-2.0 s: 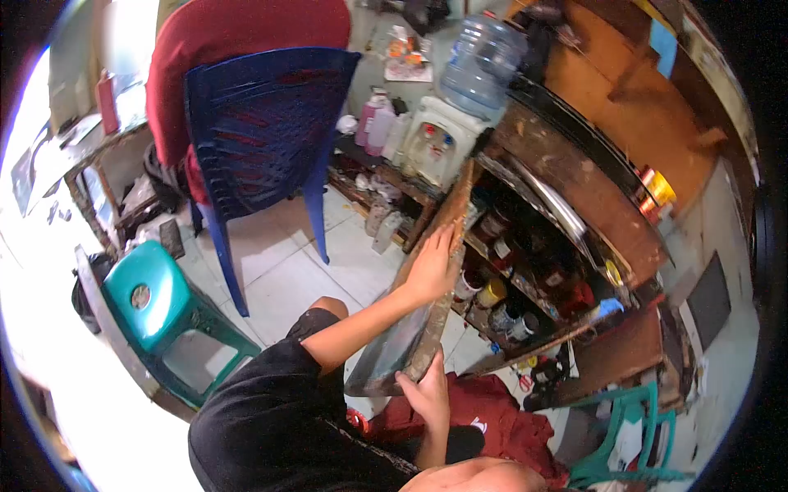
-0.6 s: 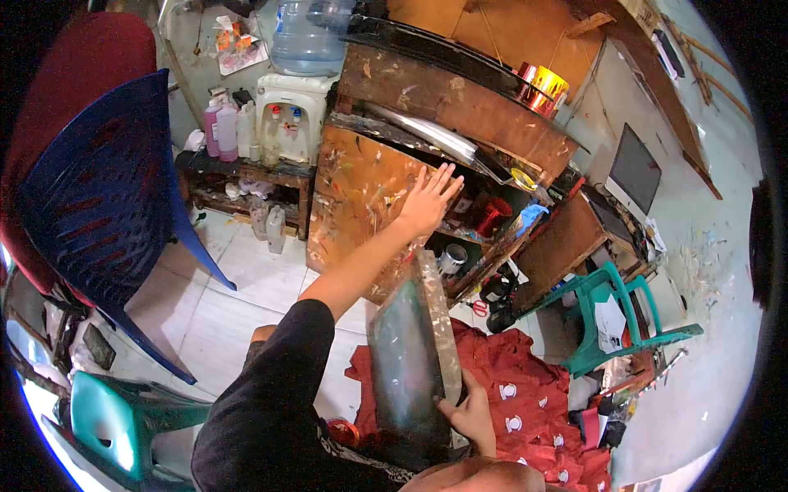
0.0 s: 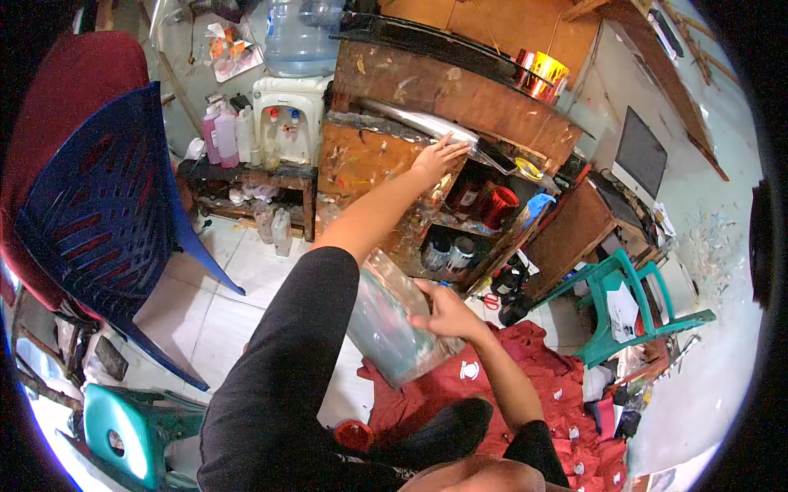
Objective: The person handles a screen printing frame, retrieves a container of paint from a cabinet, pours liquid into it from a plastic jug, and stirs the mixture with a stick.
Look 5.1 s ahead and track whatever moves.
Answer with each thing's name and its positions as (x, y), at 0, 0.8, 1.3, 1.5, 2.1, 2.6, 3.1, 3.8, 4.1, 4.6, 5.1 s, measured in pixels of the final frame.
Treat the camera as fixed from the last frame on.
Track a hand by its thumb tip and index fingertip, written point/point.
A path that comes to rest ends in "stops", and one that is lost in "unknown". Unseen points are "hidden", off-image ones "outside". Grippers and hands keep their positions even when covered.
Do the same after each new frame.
wooden screen printing frame with green mesh: (392, 317) (377, 250) (382, 242) (382, 238) (378, 237) (401, 239) stops
wide paint-stained cabinet door: (367, 178) (390, 165) stops
narrow paint-stained cabinet door: (507, 255) (507, 255) (507, 255) (492, 263) (484, 233) (493, 215) stops
left hand: (442, 171)/(460, 159) (394, 227)/(388, 205) (399, 224)/(391, 202) (391, 216)/(379, 194) (389, 226)/(373, 196) (421, 223)/(401, 198) (421, 217)/(416, 194) (407, 218)/(410, 193) (413, 222)/(409, 195) (423, 219)/(406, 198) (424, 212)/(411, 191)
right hand: (412, 320)/(409, 287) (406, 236)/(401, 215) (451, 217)/(458, 200) (519, 229)/(530, 215) (476, 191)/(486, 165) (454, 193)/(472, 172) (429, 276)/(445, 256) (436, 394)/(464, 377) stops

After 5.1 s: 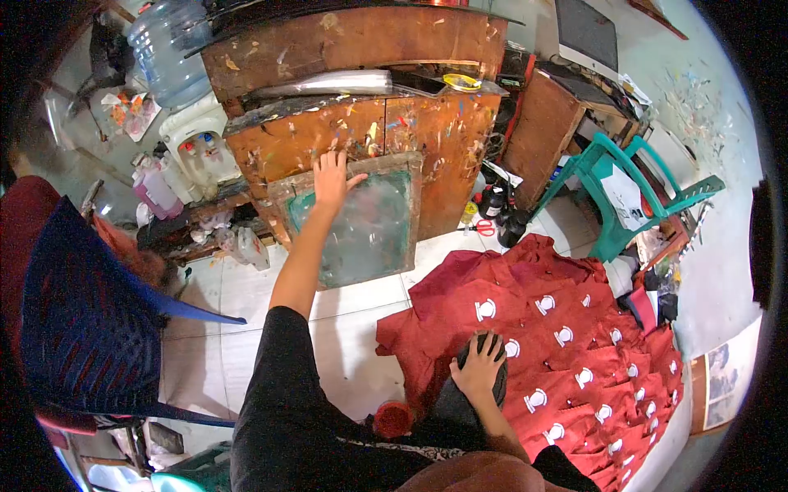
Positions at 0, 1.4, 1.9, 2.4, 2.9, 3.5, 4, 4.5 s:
wooden screen printing frame with green mesh: (352, 221) (336, 250) stops
orange paint container: (394, 419) (383, 412) (375, 389) (367, 355) (373, 353) stops
paint-covered stirring spoon: hidden hidden hidden (374, 349) (388, 360) (388, 348) stops
left hand: (367, 175)/(345, 159) (322, 349)/(308, 341) (352, 398)/(354, 369) (390, 376)/(369, 335) (395, 375)/(374, 336) (390, 370)/(370, 331) (391, 365)/(370, 328) (390, 362)/(368, 327)
right hand: (453, 361)/(478, 334) (389, 412)/(387, 387) (386, 415)/(379, 376) (374, 350)/(370, 337) (394, 372)/(392, 366) (393, 364)/(390, 353) (397, 366)/(395, 359) (397, 373)/(390, 360)

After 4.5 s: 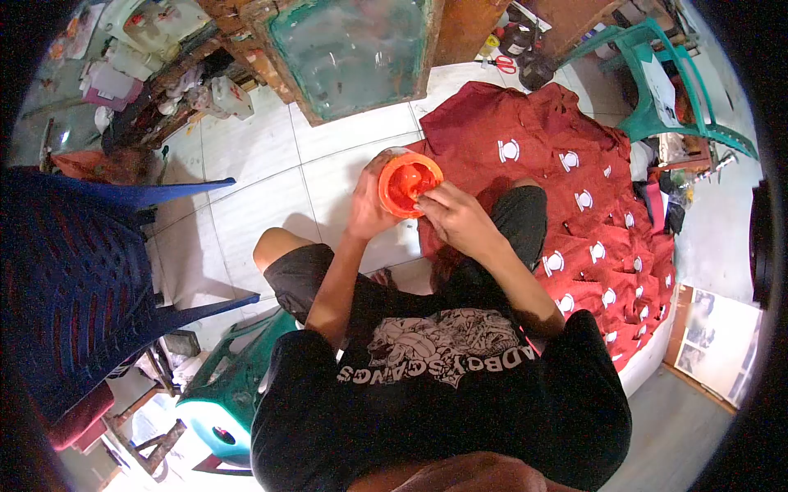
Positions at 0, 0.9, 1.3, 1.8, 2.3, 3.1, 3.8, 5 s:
orange paint container: (410, 186) (408, 172) (413, 172) (419, 175) (422, 176) (419, 177) (416, 173) (406, 157)
paint-covered stirring spoon: (414, 189) (418, 169) (430, 168) (439, 168) (444, 164) (426, 170) (420, 183) (433, 158)
left hand: (417, 203)/(391, 156) (418, 194)/(386, 146) (424, 197)/(391, 145) (425, 200)/(396, 147) (428, 201)/(401, 146) (430, 195)/(400, 147) (426, 189)/(392, 143) (418, 177)/(378, 137)
right hand: (431, 218)/(423, 200) (446, 187)/(448, 179) (466, 165)/(470, 164) (474, 159)/(479, 162) (479, 158)/(481, 163) (440, 196)/(434, 180) (438, 208)/(431, 192) (469, 158)/(468, 164)

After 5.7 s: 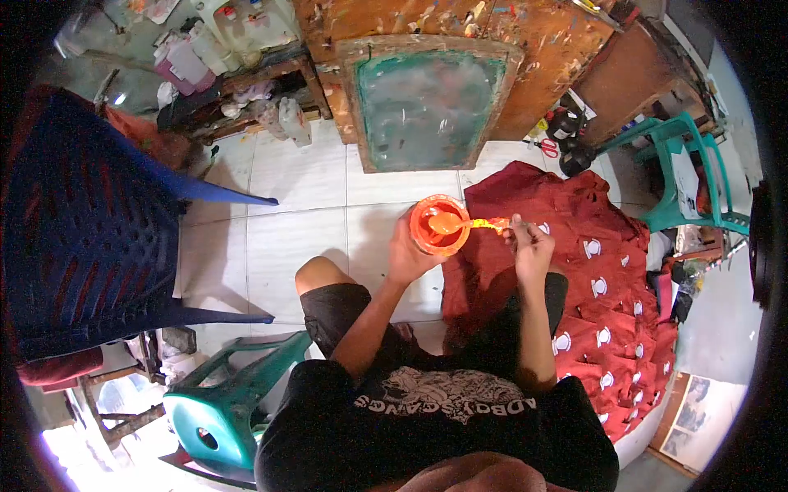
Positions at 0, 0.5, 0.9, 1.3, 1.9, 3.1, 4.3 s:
orange paint container: (440, 225) (435, 226) (470, 270) hidden hidden hidden hidden
paint-covered stirring spoon: (472, 224) (446, 231) (516, 251) hidden hidden hidden hidden
left hand: (453, 247)/(422, 206) (452, 247)/(418, 208) (509, 307)/(425, 233) unknown
right hand: (518, 214)/(506, 228) (470, 233)/(473, 227) (561, 280)/(564, 253) unknown

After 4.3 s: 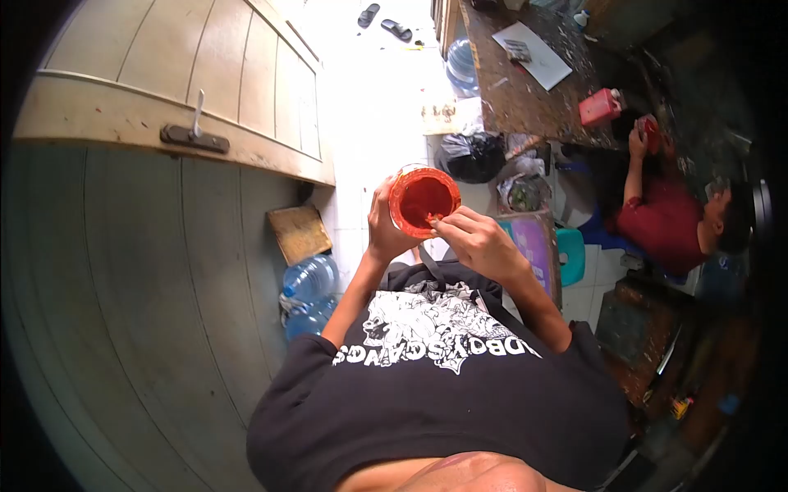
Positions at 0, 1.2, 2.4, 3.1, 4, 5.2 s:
orange paint container: (424, 203) outside outside outside (95, 66) (70, 134)
paint-covered stirring spoon: (432, 219) outside (171, 223) stops
left hand: (441, 228)/(398, 179) outside outside outside/(149, 1) (99, 61)/(92, 70) (71, 130)/(69, 135)
right hand: (447, 240)/(437, 226) outside outside outside (138, 45)/(140, 45) (92, 150)/(94, 150)

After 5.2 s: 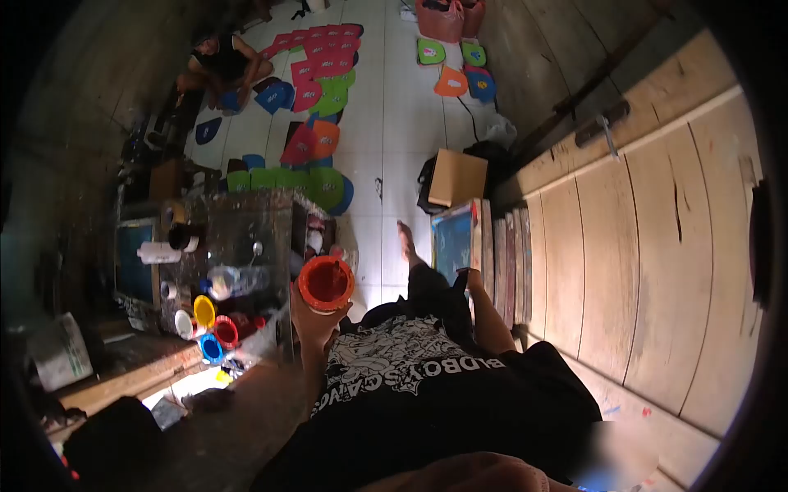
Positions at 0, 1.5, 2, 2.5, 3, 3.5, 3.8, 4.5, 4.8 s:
orange paint container: (325, 283) (249, 23) (182, 56) (140, 107) (163, 95) (208, 61) (256, 52) (418, 170) (421, 252)
left hand: (350, 306)/(312, 273) (265, 21)/(242, 23) (191, 51)/(172, 65) (147, 92)/(136, 115) (159, 92)/(168, 98) (199, 60)/(218, 58) (243, 54)/(269, 46) (404, 155)/(437, 178) (415, 238)/(431, 263)
right hand: (462, 266)/(455, 265) (363, 46)/(360, 50) (287, 43)/(290, 45) (184, 78)/(187, 79) (149, 133)/(153, 126) (185, 134)/(190, 137) (220, 134)/(222, 137) (357, 208)/(356, 208) (339, 255)/(336, 256)

